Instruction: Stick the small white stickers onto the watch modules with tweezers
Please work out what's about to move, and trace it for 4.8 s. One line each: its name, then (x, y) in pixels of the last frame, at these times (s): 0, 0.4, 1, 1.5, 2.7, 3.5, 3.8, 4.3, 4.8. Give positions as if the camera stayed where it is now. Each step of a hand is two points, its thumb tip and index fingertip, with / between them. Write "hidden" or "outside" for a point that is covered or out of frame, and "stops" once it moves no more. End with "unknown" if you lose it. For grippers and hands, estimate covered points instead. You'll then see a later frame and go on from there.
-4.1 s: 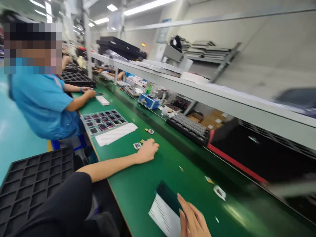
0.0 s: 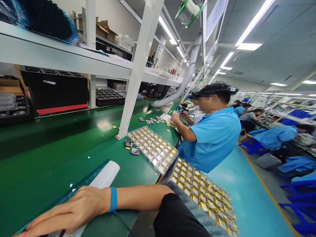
white watch module with yellow battery: hidden hidden outside outside outside outside outside (50, 230) (52, 236)
metal tweezers: hidden hidden (67, 228) (72, 223) hidden (88, 200) (89, 198) (70, 185) (68, 193)
small white sticker: hidden hidden hidden hidden hidden hidden hidden (39, 233) outside
right hand: (54, 216)/(37, 236) (77, 176)/(56, 168) (66, 210)/(37, 223) (72, 208)/(48, 219) unknown

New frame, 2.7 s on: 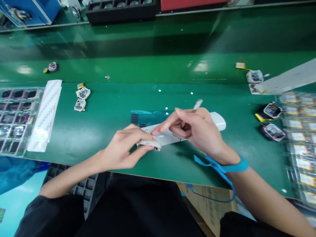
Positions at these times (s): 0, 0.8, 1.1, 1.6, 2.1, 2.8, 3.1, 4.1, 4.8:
white watch module with yellow battery: (150, 144) (143, 151) (143, 150) (142, 129) (139, 126) (137, 125) (124, 112) (139, 128) (130, 103)
metal tweezers: hidden (179, 132) (181, 131) (190, 108) (178, 115) (178, 118) (177, 120) (168, 137) (170, 139)
left hand: (151, 143)/(153, 141) (140, 155)/(145, 155) (140, 154)/(145, 154) (156, 139)/(163, 123) (154, 144)/(160, 125) (150, 137)/(159, 126) (127, 120)/(132, 117) (137, 134)/(145, 131) (140, 108)/(143, 111)

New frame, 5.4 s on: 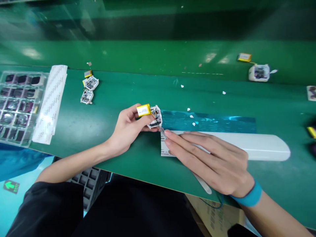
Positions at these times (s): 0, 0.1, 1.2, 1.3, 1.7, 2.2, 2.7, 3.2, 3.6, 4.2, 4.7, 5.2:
white watch module with yellow battery: hidden hidden (165, 110) (159, 103) (140, 51) (132, 49) stops
white watch module with yellow battery: (259, 72) (259, 72) (259, 72) (259, 72) (259, 72) (238, 67) (177, 124) (170, 131) (167, 132) (167, 133) (167, 136) (171, 138)
metal tweezers: (185, 158) (186, 160) (196, 162) (197, 161) (220, 144) (213, 151) (206, 157) (199, 164) (194, 159) (193, 166) (186, 160) (206, 152)
left hand: (157, 116)/(152, 115) (157, 116)/(152, 115) (159, 115)/(155, 107) (154, 106)/(150, 95) (134, 65)/(131, 56) (142, 80)/(144, 83) (172, 115)/(175, 105) (174, 130)/(180, 121) (168, 133)/(180, 123) (167, 134)/(180, 126) (166, 135)/(181, 129) (178, 136)/(179, 135)
right hand: (180, 150)/(165, 146) (179, 151)/(165, 145) (184, 145)/(174, 141) (183, 145)/(173, 141) (211, 144)/(194, 140) (228, 70)/(245, 68) (176, 127)/(180, 116) (182, 136)/(182, 133) (180, 136)/(175, 131) (183, 144)/(175, 135) (182, 140)/(174, 133) (191, 133)/(183, 131)

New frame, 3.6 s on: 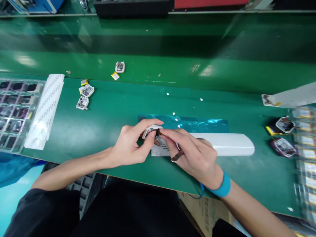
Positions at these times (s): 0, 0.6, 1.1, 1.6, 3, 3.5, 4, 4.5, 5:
white watch module with yellow battery: (153, 132) (153, 133) (153, 136) (155, 137) (156, 135) (155, 137) (166, 149) (164, 161) (148, 156)
metal tweezers: (177, 155) (176, 161) (171, 157) (186, 149) (167, 154) (180, 148) (188, 139) (197, 129) (186, 128)
long white sticker sheet: (202, 145) (202, 145) (202, 145) (202, 145) (202, 145) (202, 145) (200, 145) (196, 146) (190, 147)
left hand: (155, 133)/(164, 125) (154, 134)/(164, 127) (154, 136)/(165, 130) (163, 136)/(164, 135) (159, 135)/(161, 128) (157, 137)/(158, 135) (163, 149)/(169, 148) (160, 162)/(158, 163) (141, 152)/(149, 156)
right hand: (166, 136)/(161, 131) (168, 143)/(161, 135) (168, 140)/(160, 134) (175, 133)/(167, 131) (170, 139)/(164, 131) (170, 139)/(159, 130) (184, 137)/(169, 132) (188, 127)/(172, 112) (170, 125)/(162, 136)

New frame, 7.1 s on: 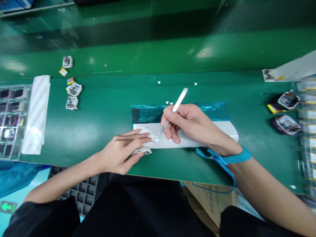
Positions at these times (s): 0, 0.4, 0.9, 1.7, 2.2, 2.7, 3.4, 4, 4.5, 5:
white watch module with yellow battery: (143, 151) (145, 128) (150, 140) (153, 145) (153, 145) (152, 144) (149, 140) (140, 135) (142, 133) (133, 104)
metal tweezers: (173, 113) (203, 97) (175, 111) (170, 114) (169, 115) (171, 114) (208, 119) (167, 119) (176, 135) (184, 139)
small white sticker: (157, 139) (164, 123) (150, 139) (148, 140) (148, 140) (148, 140) hidden hidden hidden hidden
left hand: (142, 153)/(146, 152) (150, 130)/(154, 123) (157, 155)/(161, 144) (160, 157)/(160, 152) (159, 157)/(160, 151) (153, 153)/(156, 152) (145, 141)/(156, 135) (135, 133)/(142, 132) (136, 130)/(143, 130) (134, 112)/(140, 110)
right hand: (160, 113)/(163, 128) (190, 94)/(179, 112) (159, 114)/(159, 131) (153, 117)/(158, 134) (154, 115)/(157, 134) (154, 118)/(157, 133) (174, 116)/(159, 117) (152, 123)/(147, 124) (161, 123)/(148, 122) (165, 123)/(151, 114)

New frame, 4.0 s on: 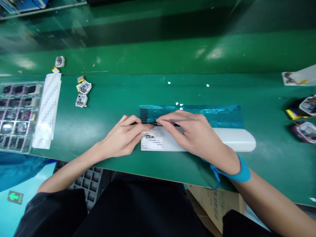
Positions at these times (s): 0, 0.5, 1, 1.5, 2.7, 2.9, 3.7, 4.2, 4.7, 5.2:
white watch module with yellow battery: (148, 135) (151, 133) (144, 104) (141, 110) (141, 116) (141, 117) (145, 115) (117, 79) (104, 58) (104, 58)
metal tweezers: (178, 120) (187, 137) (198, 142) (191, 166) (170, 168) (168, 167) (194, 165) (176, 166) (176, 168) (181, 168)
left hand: (144, 133)/(150, 132) (144, 130)/(151, 130) (146, 111)/(151, 110) (144, 113)/(142, 113) (149, 121)/(137, 126) (150, 121)/(137, 127) (151, 119)/(144, 116) (123, 77)/(114, 73) (92, 90)/(86, 83) (82, 76)/(78, 74)
right hand: (162, 123)/(156, 124) (171, 123)/(157, 122) (176, 124)/(165, 114) (170, 140)/(158, 136) (158, 147)/(151, 141) (157, 147)/(151, 141) (165, 137)/(152, 132) (162, 142)/(150, 137) (161, 143)/(152, 140) (164, 143)/(152, 139)

